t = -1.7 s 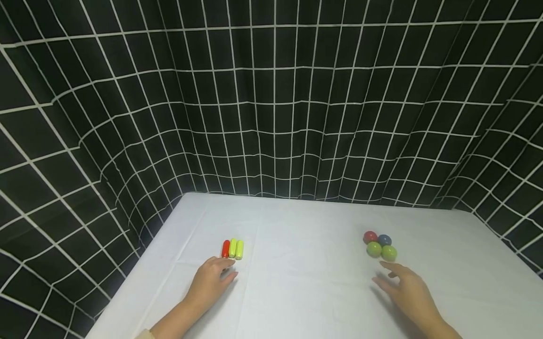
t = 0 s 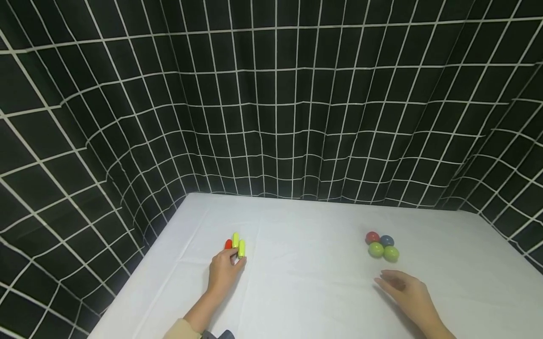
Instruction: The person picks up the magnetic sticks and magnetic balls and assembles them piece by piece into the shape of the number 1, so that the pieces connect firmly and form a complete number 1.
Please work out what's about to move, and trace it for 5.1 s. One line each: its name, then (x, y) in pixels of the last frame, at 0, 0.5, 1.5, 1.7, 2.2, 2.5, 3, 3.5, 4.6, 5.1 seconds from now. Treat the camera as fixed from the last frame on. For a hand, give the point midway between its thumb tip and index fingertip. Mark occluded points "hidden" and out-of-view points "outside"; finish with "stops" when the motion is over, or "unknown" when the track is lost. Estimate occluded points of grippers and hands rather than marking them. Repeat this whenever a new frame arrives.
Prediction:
yellow-green magnetic stick: (242, 250) (246, 247) (279, 251) (283, 250) (292, 251) (294, 251) (303, 255) (311, 260) (314, 264) (314, 264)
left hand: (246, 255) (250, 251) (282, 254) (287, 254) (296, 255) (297, 256) (308, 257) (317, 262) (320, 265) (320, 266)
right hand: (384, 277) (384, 276) (385, 277) (386, 278) (386, 278) (386, 278) (391, 276) (396, 273) (402, 255) (399, 253)

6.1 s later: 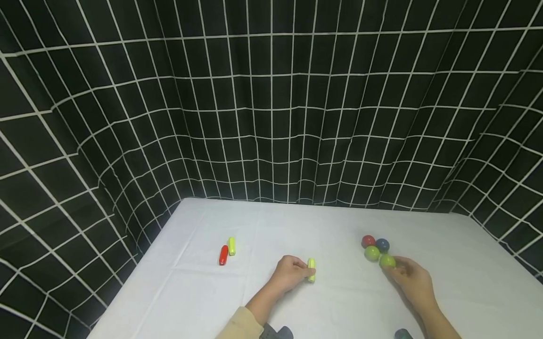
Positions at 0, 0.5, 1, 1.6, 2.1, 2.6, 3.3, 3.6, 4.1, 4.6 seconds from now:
green magnetic ball: (387, 262) (378, 269) (368, 270) (353, 267) (340, 262) (327, 258) (318, 254) stops
right hand: (396, 260) (386, 267) (375, 268) (359, 267) (347, 263) (333, 257) (323, 254) stops

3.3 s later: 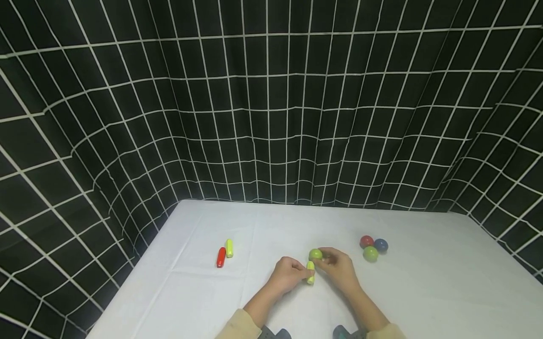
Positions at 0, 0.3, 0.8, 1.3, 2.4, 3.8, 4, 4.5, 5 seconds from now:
right hand: (321, 255) (321, 254) (320, 253) (317, 254) (317, 255) (334, 264) (339, 268) (357, 272) (372, 272)

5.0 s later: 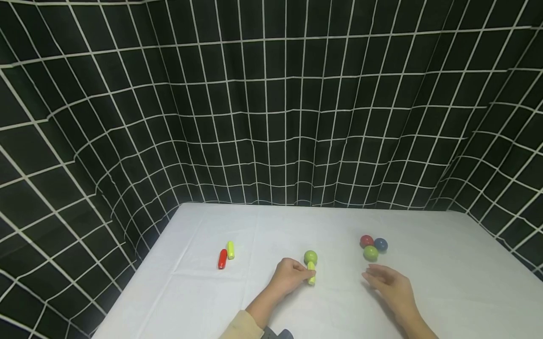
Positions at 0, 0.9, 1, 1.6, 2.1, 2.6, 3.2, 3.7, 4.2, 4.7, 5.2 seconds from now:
green magnetic ball: (370, 253) (370, 253) (368, 252) (366, 252) (367, 252) (366, 254) (365, 256) (364, 259) (358, 266) (346, 275) (337, 280)
right hand: (372, 271) (382, 256) (382, 256) (376, 251) (375, 252) (375, 252) (374, 254) (372, 260) (365, 266) (351, 275) (343, 281)

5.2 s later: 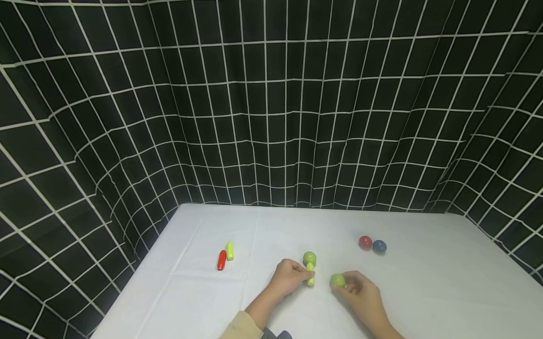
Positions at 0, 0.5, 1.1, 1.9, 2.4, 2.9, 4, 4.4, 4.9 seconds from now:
green magnetic ball: (337, 282) (325, 287) (316, 290) stops
left hand: (316, 276) (317, 277) (317, 276) (317, 275) (316, 277) (310, 272) (263, 265) (245, 266) (238, 264)
right hand: (342, 282) (329, 289) (320, 292) stops

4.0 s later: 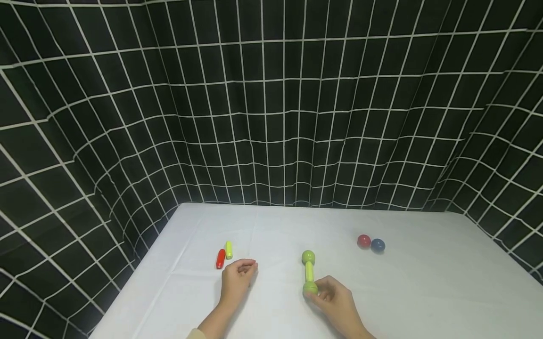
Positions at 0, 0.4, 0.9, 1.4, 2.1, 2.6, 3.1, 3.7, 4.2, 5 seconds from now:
yellow-green magnetic stick: (228, 250) (228, 250) (228, 250) (228, 250) (230, 249) (236, 250) (239, 253) (247, 257) (260, 263) (274, 273)
left hand: (261, 264) (244, 265) (237, 263) (235, 259) (236, 249) (239, 252) (244, 254) (254, 260) (266, 265) (283, 275)

